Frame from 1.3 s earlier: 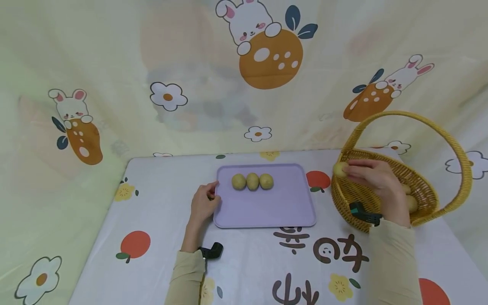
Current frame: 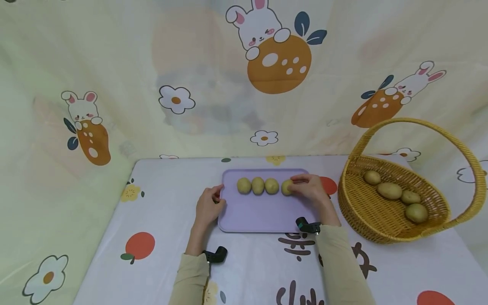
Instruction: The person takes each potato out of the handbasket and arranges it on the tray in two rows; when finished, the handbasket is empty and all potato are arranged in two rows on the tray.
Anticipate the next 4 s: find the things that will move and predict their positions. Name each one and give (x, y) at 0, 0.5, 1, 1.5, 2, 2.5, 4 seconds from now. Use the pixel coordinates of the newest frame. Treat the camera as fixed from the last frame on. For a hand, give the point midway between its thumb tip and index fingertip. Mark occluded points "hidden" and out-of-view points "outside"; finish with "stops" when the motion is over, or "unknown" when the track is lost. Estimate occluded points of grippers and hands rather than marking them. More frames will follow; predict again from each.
right hand: (297, 182) (294, 179) (298, 177) (296, 181) (297, 179) (298, 180) (310, 172)

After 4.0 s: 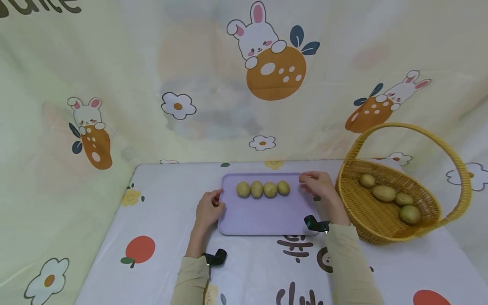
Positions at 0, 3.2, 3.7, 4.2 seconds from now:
large oblong yellow potato: (384, 193) (371, 193) (363, 185) (348, 176)
right hand: (307, 175) (375, 190) (369, 182) (355, 173)

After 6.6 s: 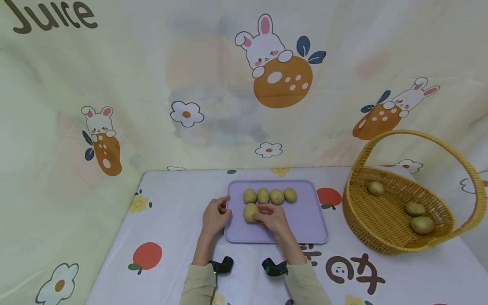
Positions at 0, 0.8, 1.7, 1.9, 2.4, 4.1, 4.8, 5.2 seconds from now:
right hand: (263, 209) (263, 209) (272, 207) (283, 201) (331, 181) (387, 181) unknown

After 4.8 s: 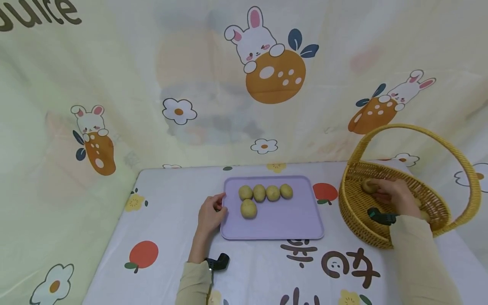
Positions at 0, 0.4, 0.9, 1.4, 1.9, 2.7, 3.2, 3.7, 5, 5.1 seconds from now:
small round yellow potato: (371, 186) (370, 187) (372, 180) (365, 180) (351, 183) (327, 186) (302, 194) (278, 207) (264, 207) (263, 207)

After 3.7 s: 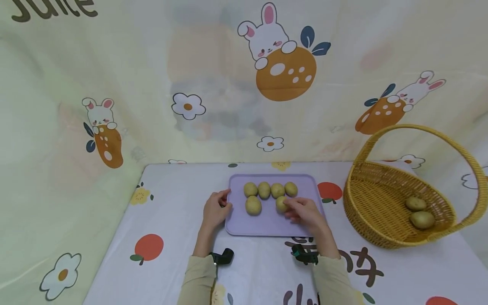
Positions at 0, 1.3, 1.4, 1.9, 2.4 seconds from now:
small round yellow potato: (283, 204) (269, 204) stops
right hand: (291, 201) (280, 201) (282, 201) (294, 195) (321, 185)

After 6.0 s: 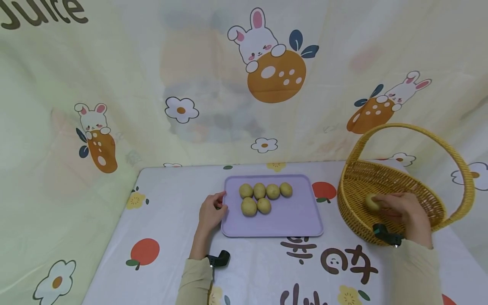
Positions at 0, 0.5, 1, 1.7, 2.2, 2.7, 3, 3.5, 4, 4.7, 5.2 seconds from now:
plump oval yellow potato: (373, 202) (361, 198) (349, 192) (306, 202) (281, 204) stops

